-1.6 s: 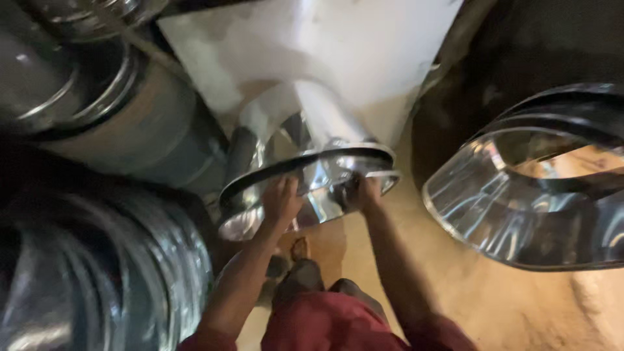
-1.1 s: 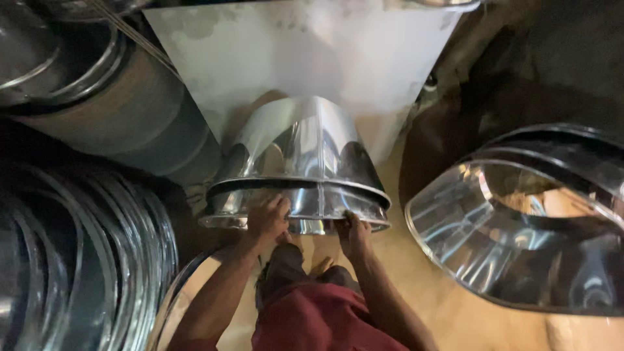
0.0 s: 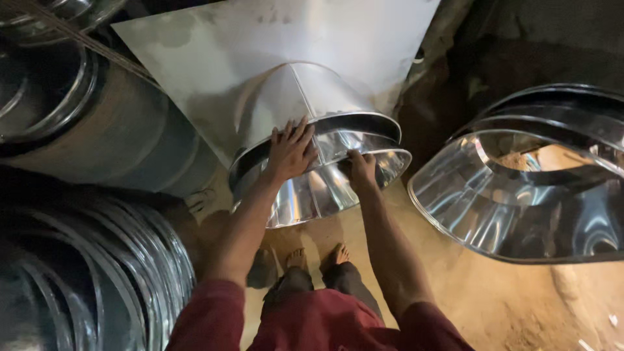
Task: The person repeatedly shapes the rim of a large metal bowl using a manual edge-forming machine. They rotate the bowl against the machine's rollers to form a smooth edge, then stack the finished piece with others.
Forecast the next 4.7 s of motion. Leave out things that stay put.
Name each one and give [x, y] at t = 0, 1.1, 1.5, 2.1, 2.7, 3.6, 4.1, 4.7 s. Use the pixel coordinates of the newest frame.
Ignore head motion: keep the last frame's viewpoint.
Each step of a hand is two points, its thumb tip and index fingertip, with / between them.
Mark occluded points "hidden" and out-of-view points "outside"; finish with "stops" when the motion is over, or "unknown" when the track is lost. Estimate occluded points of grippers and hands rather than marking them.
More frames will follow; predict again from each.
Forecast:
shiny tapered steel bowl shell: [327, 175] [375, 282] outside outside outside outside outside outside
left hand: [315, 145]/[303, 122] [343, 255]/[334, 239] [419, 344]/[406, 334] outside outside outside outside outside
right hand: [350, 147]/[348, 149] [437, 329]/[421, 322] outside outside outside unknown

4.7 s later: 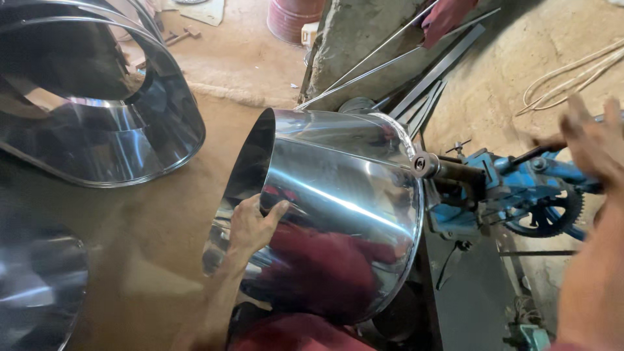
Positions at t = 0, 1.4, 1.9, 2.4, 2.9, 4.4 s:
shiny tapered steel bowl shell: [322, 213] [314, 209] [317, 212] [328, 201] [316, 203] [299, 197]
left hand: [288, 202]/[280, 201] [290, 202]/[284, 207] [285, 204]/[277, 201] [270, 197]/[263, 207] [261, 194]/[256, 200] [219, 255]/[217, 262]
right hand: [551, 125]/[558, 125] [582, 168]/[601, 149] [552, 75]/[576, 55] [565, 187]/[570, 195] [469, 119]/[469, 122] [484, 239]/[469, 240]

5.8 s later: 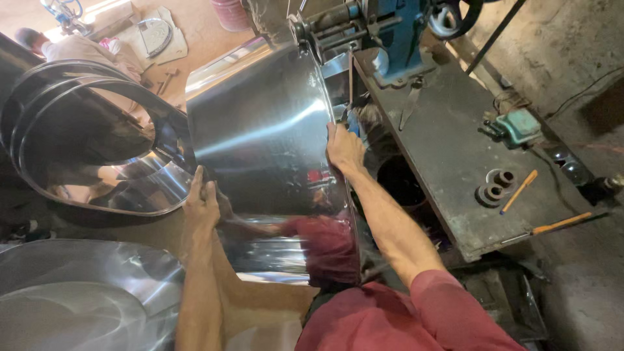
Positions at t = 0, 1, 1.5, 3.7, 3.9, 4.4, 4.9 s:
shiny tapered steel bowl shell: [268, 161] [267, 138] [263, 117] [266, 131] [265, 140] [264, 134] [270, 150]
left hand: [211, 184]/[199, 167] [205, 168]/[194, 152] [207, 148]/[194, 130] [235, 196]/[232, 198] [231, 185]/[227, 188] [213, 153]/[219, 160] [220, 156]/[202, 138]
right hand: [330, 123]/[336, 132] [327, 95]/[333, 109] [325, 93]/[331, 103] [341, 124]/[334, 132] [342, 143]/[336, 144] [328, 126]/[331, 130] [324, 111]/[326, 117]

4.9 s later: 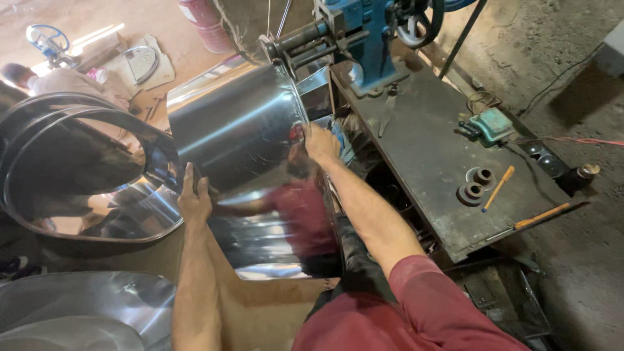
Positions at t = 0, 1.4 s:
shiny tapered steel bowl shell: [253, 166] [249, 152]
left hand: [204, 175]/[184, 159] [180, 163]/[172, 151]
right hand: [304, 124]/[308, 129] [303, 107]/[311, 119]

